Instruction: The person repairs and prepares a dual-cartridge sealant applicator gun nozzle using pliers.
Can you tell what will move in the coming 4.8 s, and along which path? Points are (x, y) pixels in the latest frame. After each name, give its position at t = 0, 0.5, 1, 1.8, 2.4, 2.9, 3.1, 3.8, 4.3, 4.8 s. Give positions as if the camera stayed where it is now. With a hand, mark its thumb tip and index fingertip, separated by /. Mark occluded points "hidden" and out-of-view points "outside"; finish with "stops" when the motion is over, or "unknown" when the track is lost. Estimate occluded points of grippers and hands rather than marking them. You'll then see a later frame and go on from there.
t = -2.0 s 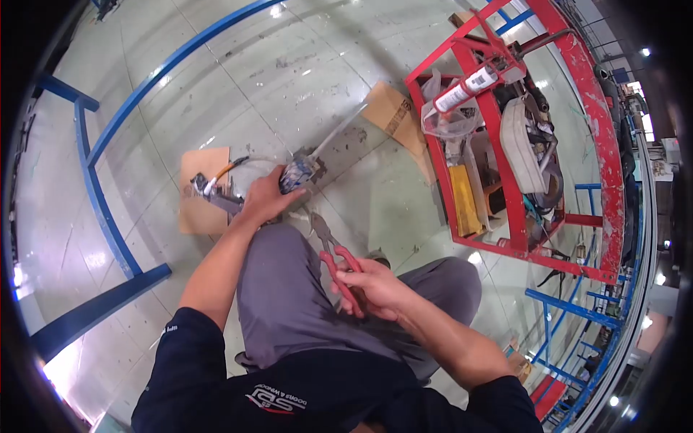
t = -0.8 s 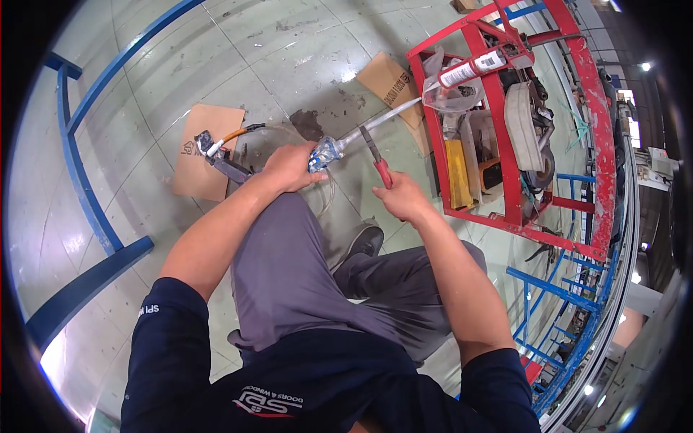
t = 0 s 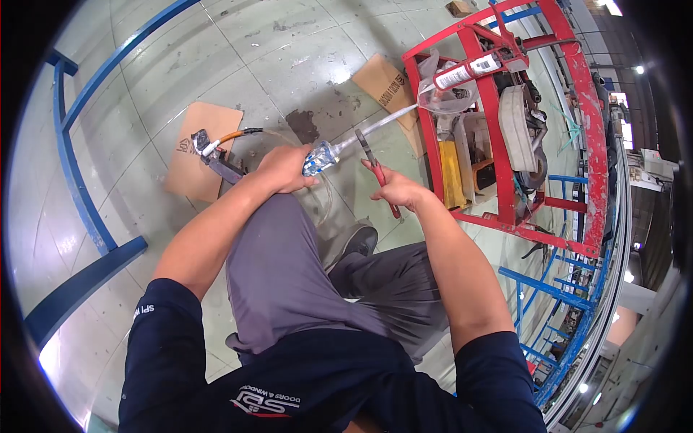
dual-cartridge sealant gun with long nozzle: (313, 162) (315, 163) (314, 166) (299, 161) (285, 166) (309, 178) (337, 161) (346, 168) (332, 163) (348, 162)
red-handled pliers: (376, 169) (379, 167) (377, 177) (373, 158) (362, 136) (385, 150) (411, 166) (408, 171) (413, 180) (409, 189)
left hand: (313, 182)/(308, 155) (314, 185)/(311, 156) (313, 188)/(312, 161) (302, 184)/(298, 147) (286, 197)/(285, 151) (306, 205)/(315, 163) (335, 182)/(332, 146) (341, 187)/(332, 160) (327, 183)/(325, 154) (341, 178)/(336, 153)
right hand: (372, 195)/(365, 163) (375, 182)/(378, 163) (372, 194)/(382, 188) (376, 178)/(379, 151) (372, 145)/(360, 118) (390, 155)/(378, 123) (412, 192)/(416, 150) (411, 188)/(411, 173) (409, 190)/(413, 184) (405, 204)/(409, 213)

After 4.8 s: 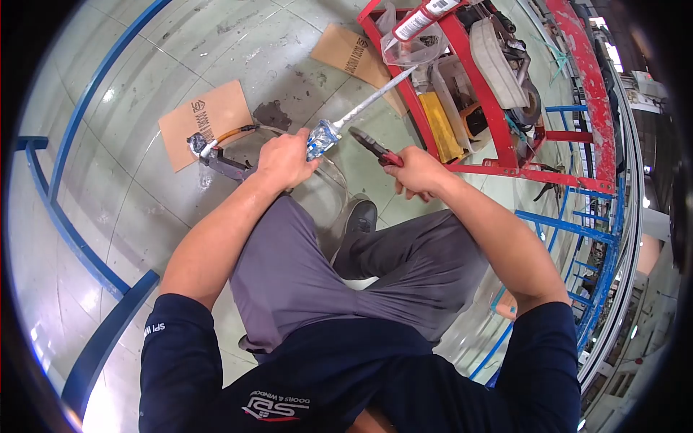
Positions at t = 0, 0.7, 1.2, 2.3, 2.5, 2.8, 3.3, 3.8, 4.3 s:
dual-cartridge sealant gun with long nozzle: (317, 143) (324, 146) (327, 147) (321, 162) (341, 151) (377, 166) (357, 184) (322, 173) (335, 173)
red-handled pliers: (387, 156) (373, 151) (371, 149) (395, 201) stops
left hand: (314, 161)/(304, 137) (318, 167)/(307, 144) (322, 168)/(310, 144) (322, 180)/(316, 147) (342, 175)/(330, 141) (362, 194)/(347, 155) (354, 208)/(346, 174) (325, 183)/(312, 158) (347, 191)/(331, 163)
right hand: (387, 172)/(395, 180) (362, 173)/(366, 166) (363, 163)/(366, 166) (390, 200)/(400, 199) (457, 143)/(442, 132) (445, 88)/(426, 108) (410, 100)/(410, 151) (415, 205)/(433, 195) (381, 223)/(388, 222)

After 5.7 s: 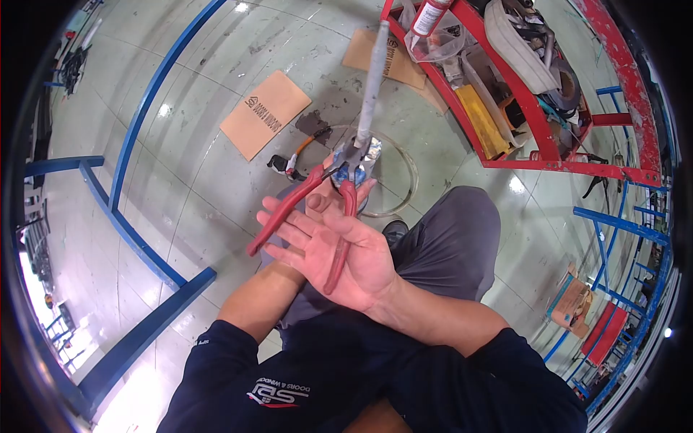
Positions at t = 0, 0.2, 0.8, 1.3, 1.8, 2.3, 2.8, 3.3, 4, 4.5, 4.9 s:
dual-cartridge sealant gun with long nozzle: (352, 168) (365, 171) (355, 171) (350, 178) (359, 165) (353, 168) (355, 165) (366, 169) (375, 181) (364, 185) (339, 188)
red-handled pliers: (330, 193) (339, 189) (360, 211) (374, 225) (458, 162) (433, 158) (421, 152) (427, 156) (442, 162) (429, 158) (398, 141)
left hand: (361, 180)/(350, 156) (375, 195)/(360, 159) (370, 199)/(358, 161) (365, 201)/(352, 165) (374, 184)/(355, 153) (367, 184)/(349, 152) (368, 184)/(346, 151) (377, 189)/(358, 154) (380, 205)/(364, 166) (368, 212)/(357, 166) (346, 215)/(339, 171)
right hand: (333, 212)/(299, 187) (348, 201)/(303, 185) (379, 235)/(333, 217) (397, 257)/(342, 256) (476, 197)/(479, 151) (452, 190)/(460, 158) (434, 179)/(450, 146) (441, 176)/(457, 137) (450, 181)/(459, 156) (443, 171)/(439, 150) (413, 143)/(401, 129)

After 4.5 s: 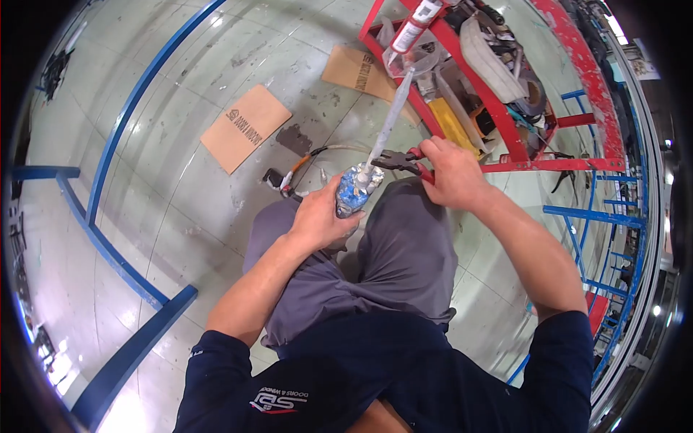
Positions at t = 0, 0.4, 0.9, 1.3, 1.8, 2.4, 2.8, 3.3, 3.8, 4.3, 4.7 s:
dual-cartridge sealant gun with long nozzle: (354, 191) (332, 194) (326, 176) (355, 173) (347, 180) (351, 197) (332, 182) (338, 182) (342, 183) (337, 186) (335, 184)
red-handled pliers: (414, 163) (385, 149) (380, 159) (402, 163) (394, 171) (414, 183) (389, 178) (470, 130) (457, 112) (455, 105) (443, 124)
left hand: (360, 216)/(347, 173) (339, 219)/(331, 178) (339, 195)/(315, 162) (364, 191)/(344, 157) (350, 203)/(339, 167) (354, 220)/(345, 183) (341, 204)/(330, 168) stops
right hand: (427, 174)/(423, 156) (400, 150)/(390, 137) (404, 178)/(405, 152) (412, 188)/(425, 157) (405, 200)/(413, 162) (433, 204)/(431, 166) (410, 201)/(414, 162) (485, 166)/(489, 117) (464, 144)/(479, 117) (461, 129)/(469, 111) (449, 146)/(448, 131)

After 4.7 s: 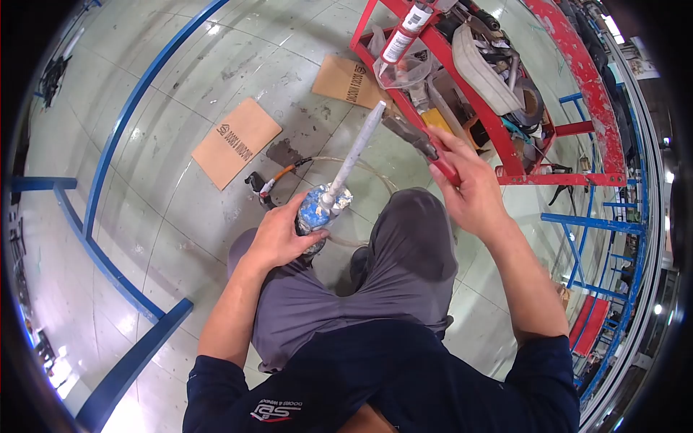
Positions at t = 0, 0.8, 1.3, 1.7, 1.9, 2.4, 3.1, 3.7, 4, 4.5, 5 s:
dual-cartridge sealant gun with long nozzle: (318, 209) (328, 209) (330, 210) (330, 212) (326, 214) (296, 224) (275, 233) (321, 186) (333, 187) (297, 202) (314, 236)
red-handled pliers: (429, 147) (421, 153) (432, 153) (427, 158) (427, 158) (376, 146) (313, 150) (410, 139) (418, 147) (379, 128) (308, 95)
left hand: (325, 234)/(316, 193) (332, 233)/(320, 191) (332, 234)/(321, 195) (331, 237)/(320, 196) (330, 239)/(321, 195) (299, 249)/(302, 205) (272, 261)/(286, 222) (326, 209)/(313, 172) (336, 209)/(320, 174) (304, 227)/(294, 185) (305, 262)/(319, 222)
right hand: (435, 171)/(434, 155) (439, 191)/(436, 156) (453, 181)/(458, 146) (447, 183)/(445, 150) (446, 182)/(438, 149) (394, 143)/(380, 119) (343, 124)/(291, 102) (434, 176)/(441, 128) (433, 181)/(440, 154) (404, 142)/(385, 110) (306, 68)/(284, 63)

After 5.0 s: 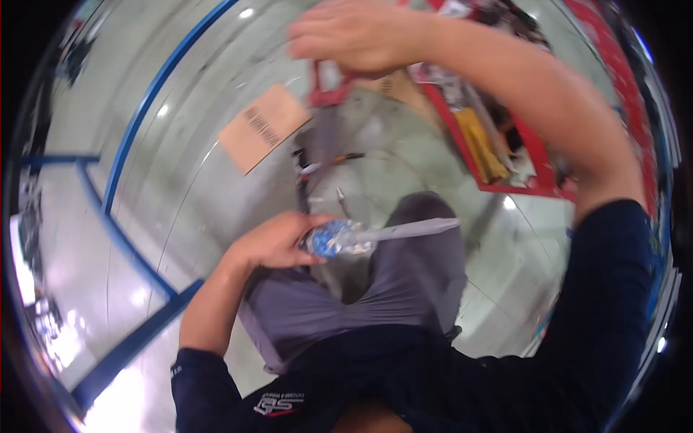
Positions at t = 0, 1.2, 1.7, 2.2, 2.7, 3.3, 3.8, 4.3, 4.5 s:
dual-cartridge sealant gun with long nozzle: (330, 238) (357, 201) (323, 221) (305, 211) (360, 208) (357, 225) (337, 229) (344, 229) (365, 224)
red-handled pliers: (327, 95) (455, 192) stops
left hand: (318, 264)/(337, 223) (362, 226)/(347, 182) (327, 247)/(340, 199) (329, 255)/(273, 185) (336, 246)/(307, 209) (347, 244)/(319, 211) (335, 233)/(304, 204) (335, 237)/(298, 200) (340, 242)/(303, 202)
right hand: (330, 62)/(304, 56) (419, 103)/(418, 150) (356, 149)/(386, 197) (287, 144)/(307, 206) (209, 240)/(282, 248) (260, 168)/(288, 209) (238, 219)/(269, 210) (244, 212)/(278, 206) (233, 216)/(269, 217)

